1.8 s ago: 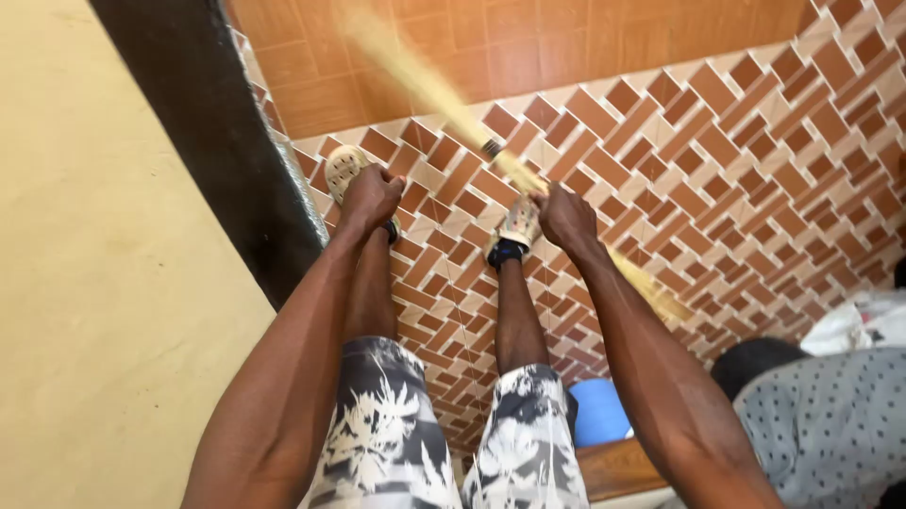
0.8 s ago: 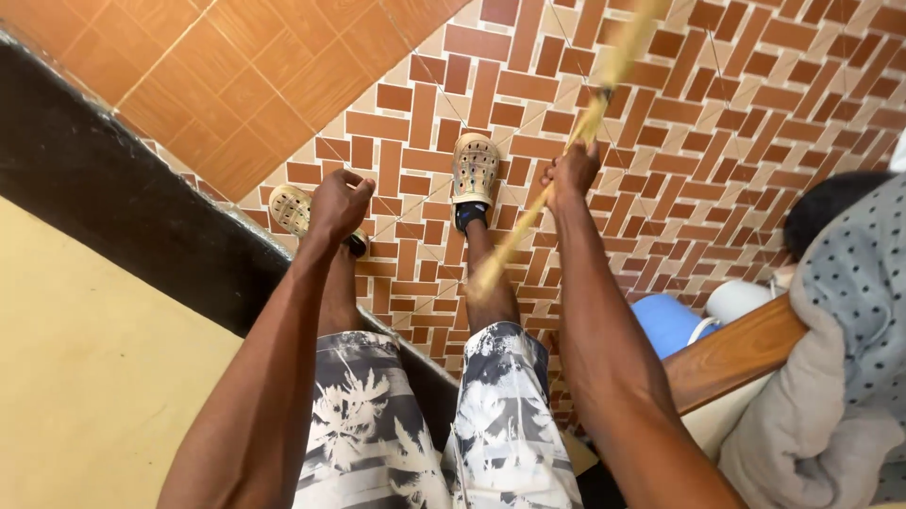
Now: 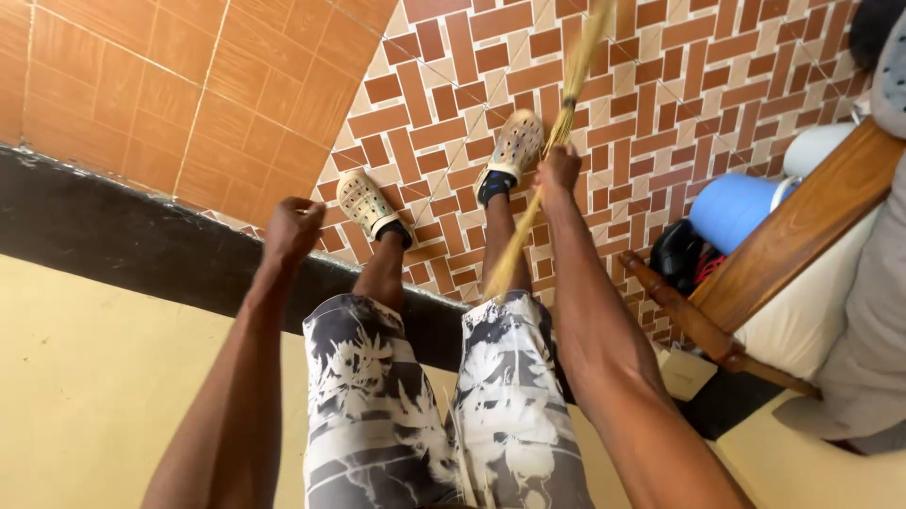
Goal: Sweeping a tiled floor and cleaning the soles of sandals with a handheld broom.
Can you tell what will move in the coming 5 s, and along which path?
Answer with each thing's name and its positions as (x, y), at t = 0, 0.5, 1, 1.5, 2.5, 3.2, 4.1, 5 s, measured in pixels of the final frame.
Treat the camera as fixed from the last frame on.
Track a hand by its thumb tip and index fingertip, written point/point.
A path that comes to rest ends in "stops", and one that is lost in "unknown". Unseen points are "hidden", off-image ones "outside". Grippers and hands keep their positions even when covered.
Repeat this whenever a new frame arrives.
straw hand broom: (561, 133) (497, 137) (507, 118) (509, 108) (555, 76) (483, 80) (494, 42) outside
left hand: (320, 202)/(315, 211) (298, 188)/(296, 202) (364, 160)/(360, 168) (370, 153)/(373, 164) (355, 94)/(346, 104) (353, 81)/(338, 88) (300, 122)/(293, 132) (398, 51)/(389, 58)
right hand: (554, 141)/(548, 138) (512, 141)/(505, 142) (518, 131)/(517, 132) (522, 125)/(528, 119) (560, 100)/(569, 77) (498, 105)/(497, 80) (504, 69)/(507, 33) outside

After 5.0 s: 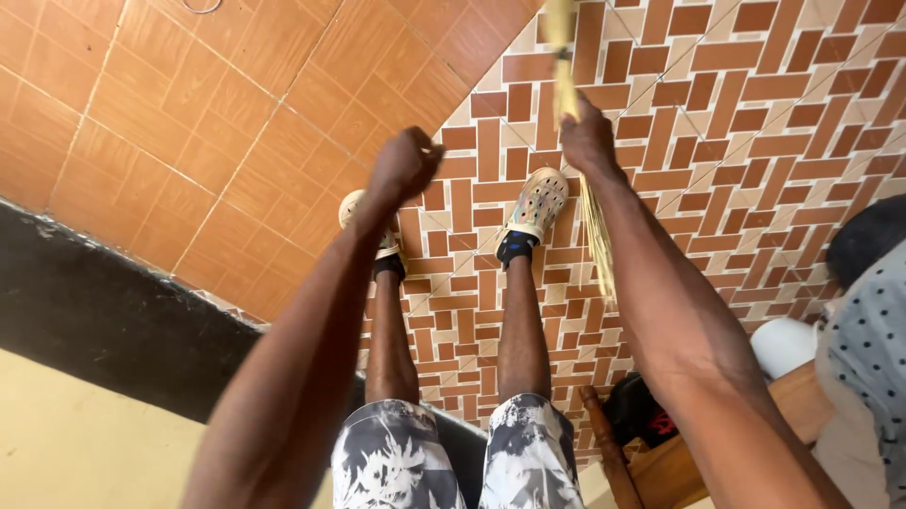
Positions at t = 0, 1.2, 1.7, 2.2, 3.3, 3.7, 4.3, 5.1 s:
straw hand broom: (568, 96) (644, 54) (599, 21) (591, 7) (482, 160) (469, 171) (487, 202) (441, 200)
left hand: (441, 147)/(428, 149) (408, 161)/(395, 167) (406, 175)/(391, 187) (412, 209)/(399, 211) (390, 231)/(384, 236) (320, 391)/(315, 396) (287, 410)/(282, 409) (400, 204)/(397, 204)
right hand: (576, 109)/(591, 83) (629, 73)/(652, 57) (604, 22)/(615, 15) (586, 22)/(597, 4) (480, 186)/(485, 177) (472, 196)/(475, 194) (482, 231)/(487, 213) (440, 226)/(448, 222)

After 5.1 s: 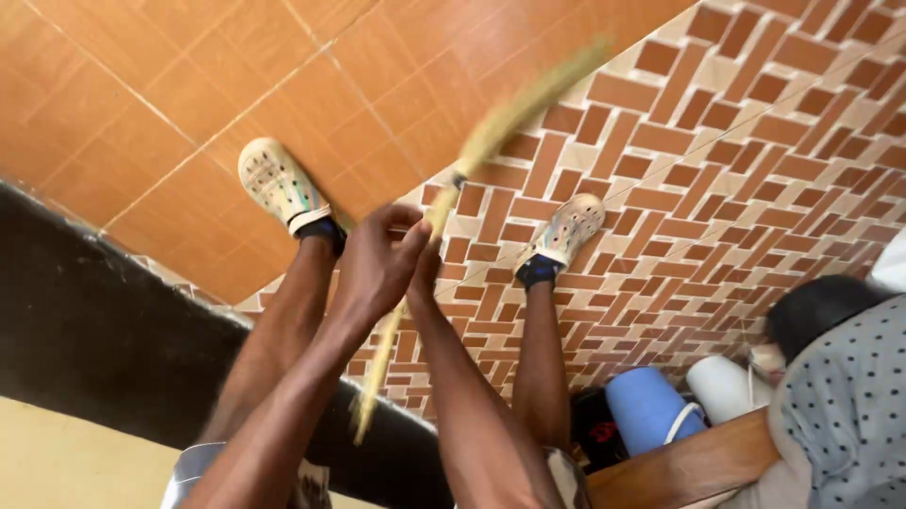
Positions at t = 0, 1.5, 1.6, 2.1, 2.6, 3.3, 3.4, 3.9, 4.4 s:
straw hand broom: (443, 206) outside outside outside outside outside outside (570, 109) (514, 112)
left hand: (423, 231)/(413, 227) (436, 216)/(423, 205) (435, 215)/(420, 204) (431, 212)/(419, 202) (435, 211)/(422, 201) (451, 214)/(438, 204) stops
right hand: (439, 239)/(447, 232) outside outside outside outside outside (662, 15)/(647, 36) (555, 113)/(547, 124) (502, 133)/(500, 151)

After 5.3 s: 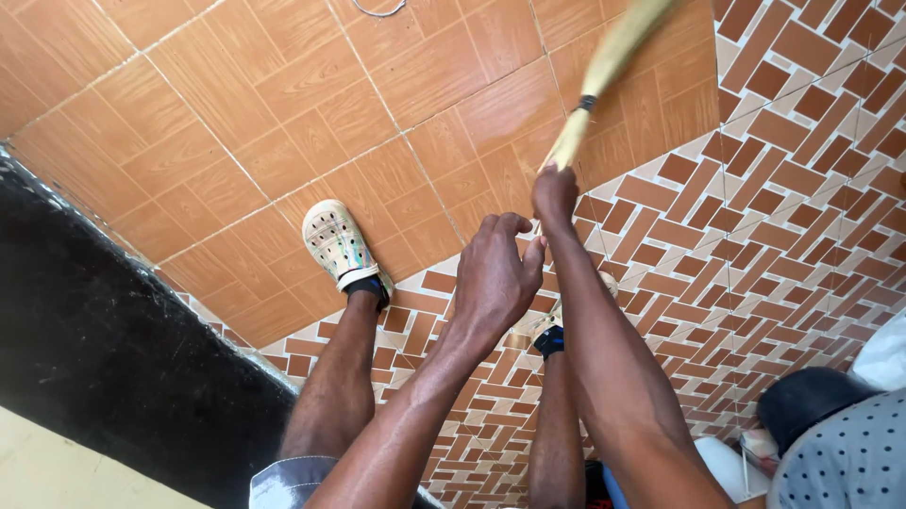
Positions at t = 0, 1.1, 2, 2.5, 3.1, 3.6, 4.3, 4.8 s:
straw hand broom: (569, 139) (573, 106) (466, 170) (505, 106) (517, 115) (596, 141) (582, 173) (612, 245)
left hand: (540, 240)/(522, 226) (484, 219)/(497, 239) (447, 227)/(460, 229) (437, 231)/(448, 232) (442, 226)/(454, 228) (447, 227)/(456, 232) (456, 242)/(451, 252) (426, 184)/(400, 196)
right hand: (558, 162)/(556, 176) (572, 129)/(577, 137) (475, 180)/(481, 185) (505, 135)/(512, 146) (490, 145)/(498, 151) (579, 147)/(565, 157) (561, 201)/(560, 203) (591, 266)/(569, 271)

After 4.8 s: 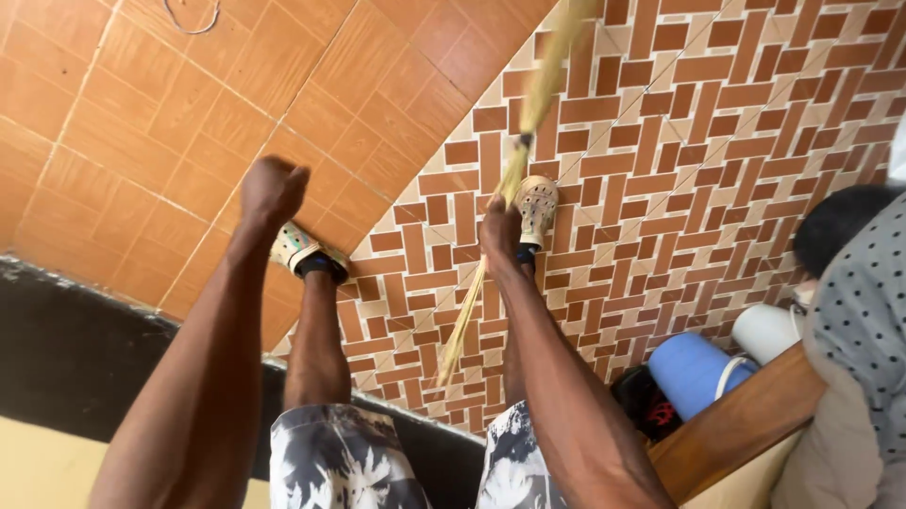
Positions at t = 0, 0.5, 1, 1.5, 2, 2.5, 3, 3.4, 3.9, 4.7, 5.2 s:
straw hand broom: (512, 175) (425, 243) (407, 251) (445, 160) (496, 142) (598, 89) outside outside outside outside outside
left hand: (307, 173)/(294, 190) (308, 177)/(299, 184) (279, 265)/(277, 269) (261, 218)/(257, 225) (493, 195)/(477, 195) (400, 168)/(389, 174) (366, 20)/(350, 28) (359, 31)/(342, 53) (346, 77)/(332, 89) (373, 56)/(364, 71) (394, 35)/(388, 53)
right hand: (496, 200)/(487, 213) (411, 255)/(412, 270) (403, 273)/(407, 281) (450, 194)/(446, 204) (512, 175)/(514, 176) (593, 122)/(588, 133) (573, 31)/(568, 46) (561, 7)/(566, 10) outside outside outside

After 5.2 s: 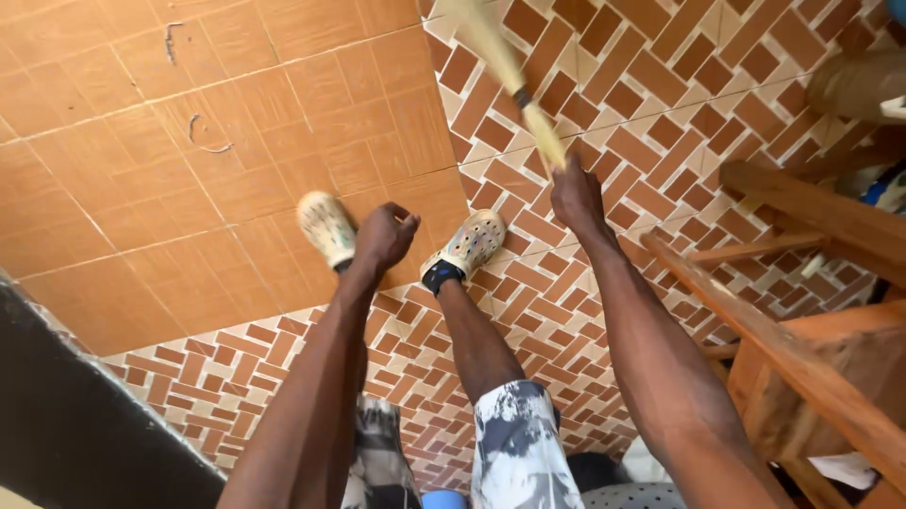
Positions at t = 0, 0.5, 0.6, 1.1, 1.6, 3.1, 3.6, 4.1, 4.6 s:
straw hand broom: (544, 136) (594, 114) (661, 136) (654, 98) (639, 51) (431, 94) (426, 38) (365, 18) outside
left hand: (418, 214)/(407, 217) (425, 209)/(413, 213) (428, 209)/(420, 215) (478, 191)/(471, 196) (469, 168)/(463, 176) (422, 154)/(417, 157) (407, 145)/(402, 141) (381, 124)/(351, 130) (373, 115)/(353, 131)
right hand: (558, 167)/(568, 156) (596, 141)/(608, 134) (648, 153)/(658, 154) (646, 118)/(664, 110) (628, 61)/(642, 54) (436, 126)/(446, 122) (434, 58)/(446, 60) (375, 48)/(387, 46) (380, 14)/(393, 14)

